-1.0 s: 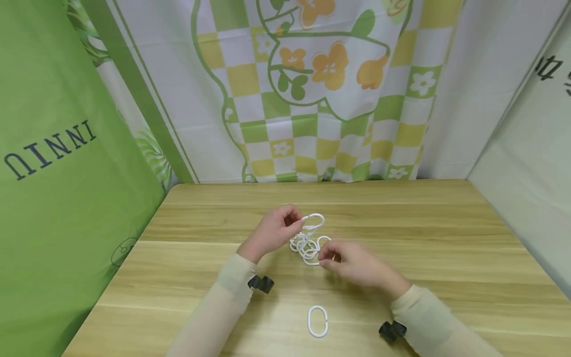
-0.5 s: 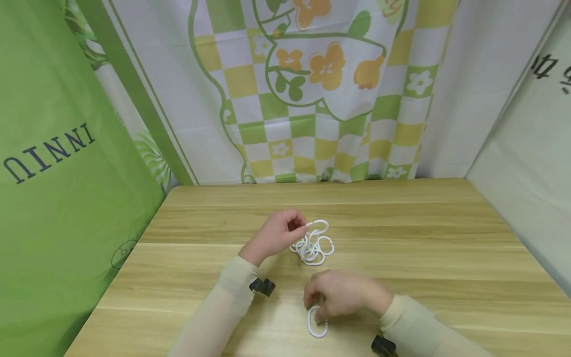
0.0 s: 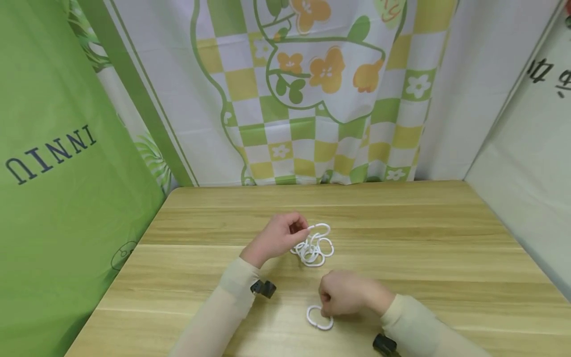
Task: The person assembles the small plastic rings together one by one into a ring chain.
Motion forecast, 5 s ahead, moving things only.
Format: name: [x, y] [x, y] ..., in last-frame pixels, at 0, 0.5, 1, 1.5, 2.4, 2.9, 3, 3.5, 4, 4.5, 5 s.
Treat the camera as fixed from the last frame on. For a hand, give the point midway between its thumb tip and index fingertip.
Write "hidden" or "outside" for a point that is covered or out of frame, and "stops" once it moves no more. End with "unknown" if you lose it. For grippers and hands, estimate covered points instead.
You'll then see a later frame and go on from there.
white plastic ring chain: [309, 249] [310, 249] [310, 251] [313, 257] [314, 259] [316, 261] [317, 261] [315, 256] [309, 252] stops
white plastic ring: [319, 317] [329, 296] [333, 298] [331, 254] [331, 252] [329, 247] [329, 243] [322, 233] [314, 230] [315, 231] [319, 236]
white plastic ring: [326, 248] [326, 248] [326, 248] [326, 248] [326, 248] [326, 248] [326, 248] [326, 248] [325, 247] [329, 253] [344, 257]
left hand: [312, 231] [312, 232] [313, 234] [319, 241] [321, 242] [322, 248] [322, 246] [316, 236] [309, 230] stops
right hand: [332, 307] [334, 286] [334, 281] [336, 245] [338, 240] [337, 237] [337, 234] [332, 228] [335, 244] [337, 245] [343, 248]

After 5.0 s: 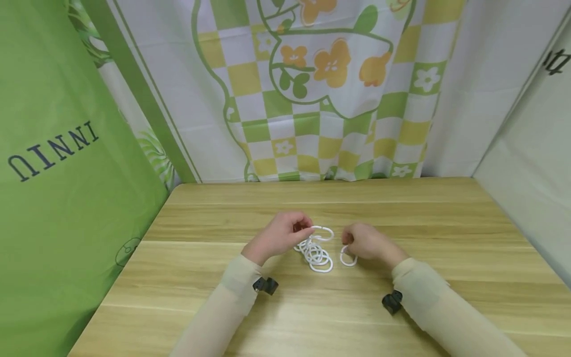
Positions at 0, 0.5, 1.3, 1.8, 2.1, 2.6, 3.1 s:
white plastic ring chain: [314, 252] [315, 254] [317, 257] [318, 257] [320, 257] [334, 253] [340, 230]
white plastic ring: [323, 234] [323, 237] [325, 244] [335, 255] [344, 241] [369, 238] [396, 237]
white plastic ring: [349, 256] [348, 251] [337, 247] [340, 240] [351, 230] [381, 224] [416, 231]
left hand: [316, 231] [319, 233] [325, 238] [321, 233] [306, 226] [299, 225] [273, 227]
right hand: [348, 247] [351, 240] [340, 235] [344, 229] [357, 221] [389, 215] [420, 220]

